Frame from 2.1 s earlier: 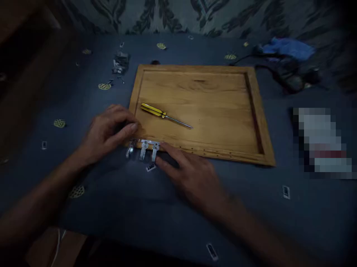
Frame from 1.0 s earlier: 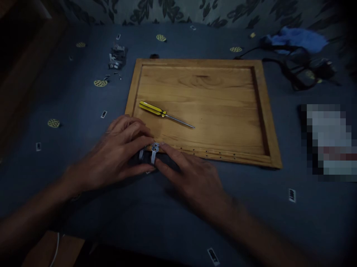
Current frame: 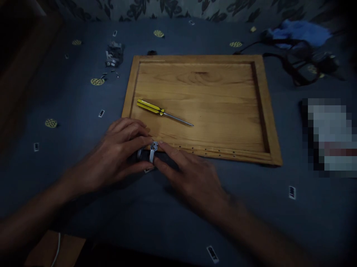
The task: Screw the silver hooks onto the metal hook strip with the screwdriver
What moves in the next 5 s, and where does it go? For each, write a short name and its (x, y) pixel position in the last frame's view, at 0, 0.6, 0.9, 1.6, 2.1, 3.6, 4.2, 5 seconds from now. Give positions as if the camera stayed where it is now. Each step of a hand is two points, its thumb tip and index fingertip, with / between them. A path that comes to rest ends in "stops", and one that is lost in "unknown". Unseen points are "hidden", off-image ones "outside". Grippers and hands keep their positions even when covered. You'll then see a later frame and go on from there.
left hand: (155, 164)/(155, 147) (155, 164)/(155, 147) (155, 165)/(155, 147) (152, 164)/(149, 134) (156, 166)/(153, 144) stops

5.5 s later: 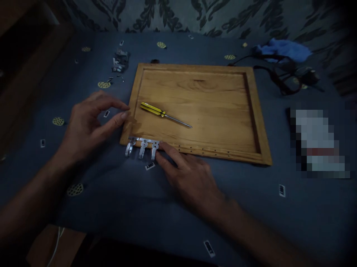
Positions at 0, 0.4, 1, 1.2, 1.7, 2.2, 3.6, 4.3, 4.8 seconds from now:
small metal screw: hidden hidden hidden hidden hidden hidden hidden (150, 127) (155, 143)
left hand: (130, 112)/(129, 111) (104, 98)/(108, 97) (110, 87)/(104, 79) (113, 85)/(108, 77) (114, 82)/(110, 74) (118, 87)/(114, 77) (113, 99)/(117, 97) (149, 128)/(147, 128) (154, 145)/(158, 145)

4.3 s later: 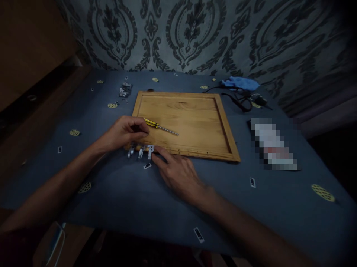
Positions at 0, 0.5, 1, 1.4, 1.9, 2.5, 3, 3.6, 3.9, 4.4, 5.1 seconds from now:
yellow and black screwdriver: (157, 126) (157, 126) (157, 126) (157, 126) (157, 126) (157, 126) (157, 126) (157, 126) (156, 125) (166, 116) (161, 123)
small metal screw: (148, 134) (152, 146) (152, 147) (152, 147) (152, 146) (152, 146) (152, 146) (152, 146) hidden hidden hidden
left hand: (147, 135)/(146, 135) (151, 147)/(154, 148) (150, 147)/(155, 147) (152, 147)/(155, 147) (150, 140)/(150, 140) (154, 162)/(149, 147) stops
right hand: (163, 164)/(149, 156) (162, 163)/(149, 156) (161, 164)/(148, 156) (161, 163)/(149, 156) (162, 163)/(149, 157) (161, 163)/(148, 155) (161, 163)/(147, 155) (165, 151)/(153, 144) (160, 134)/(153, 127) (158, 116)/(155, 109) (154, 121)/(162, 124)

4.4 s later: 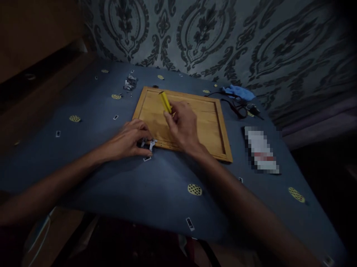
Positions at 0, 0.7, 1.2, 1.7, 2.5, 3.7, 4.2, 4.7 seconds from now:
yellow and black screwdriver: (170, 112) (166, 118) (164, 118) (161, 126) (159, 124) (160, 123) (154, 120) (151, 117)
right hand: (163, 111)/(160, 104) (162, 114)/(169, 118) (160, 115)/(168, 119) (150, 120)/(162, 120) (147, 123)/(156, 121) (147, 118)/(161, 123) (145, 119)/(152, 123) (138, 116)/(153, 117)

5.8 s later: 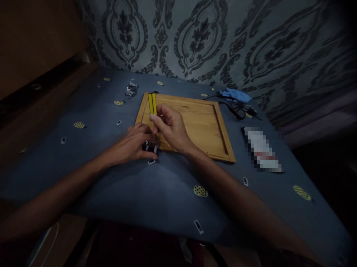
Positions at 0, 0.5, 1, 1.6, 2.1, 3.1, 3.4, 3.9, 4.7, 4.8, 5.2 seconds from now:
yellow and black screwdriver: (154, 117) (157, 122) (169, 118) (164, 123) (160, 124) (157, 123) (157, 123) (158, 124) (161, 122) (161, 122) (160, 126)
right hand: (145, 112)/(154, 118) (145, 118)/(159, 118) (162, 115)/(166, 118) (157, 120)/(165, 125) (150, 123)/(158, 122) (147, 123)/(155, 124) (147, 124)/(154, 122) (147, 123)/(157, 122) (150, 119)/(162, 125) (150, 120)/(162, 125) (147, 125)/(158, 124)

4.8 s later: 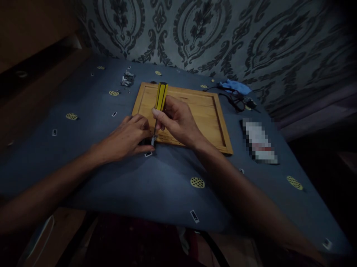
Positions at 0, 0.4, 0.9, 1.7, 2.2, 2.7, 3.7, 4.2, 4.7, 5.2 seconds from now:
yellow and black screwdriver: (158, 111) (157, 115) (156, 112) (157, 111) (155, 113) (153, 112) (164, 110) (161, 114) (157, 116) (150, 115)
right hand: (146, 108)/(160, 115) (143, 114)/(155, 114) (144, 111)/(155, 114) (147, 110)/(158, 113) (145, 114)/(155, 114) (137, 109)/(153, 113) (153, 106)/(164, 110) (149, 111)/(159, 113) (144, 114)/(155, 117) (141, 115)/(151, 115)

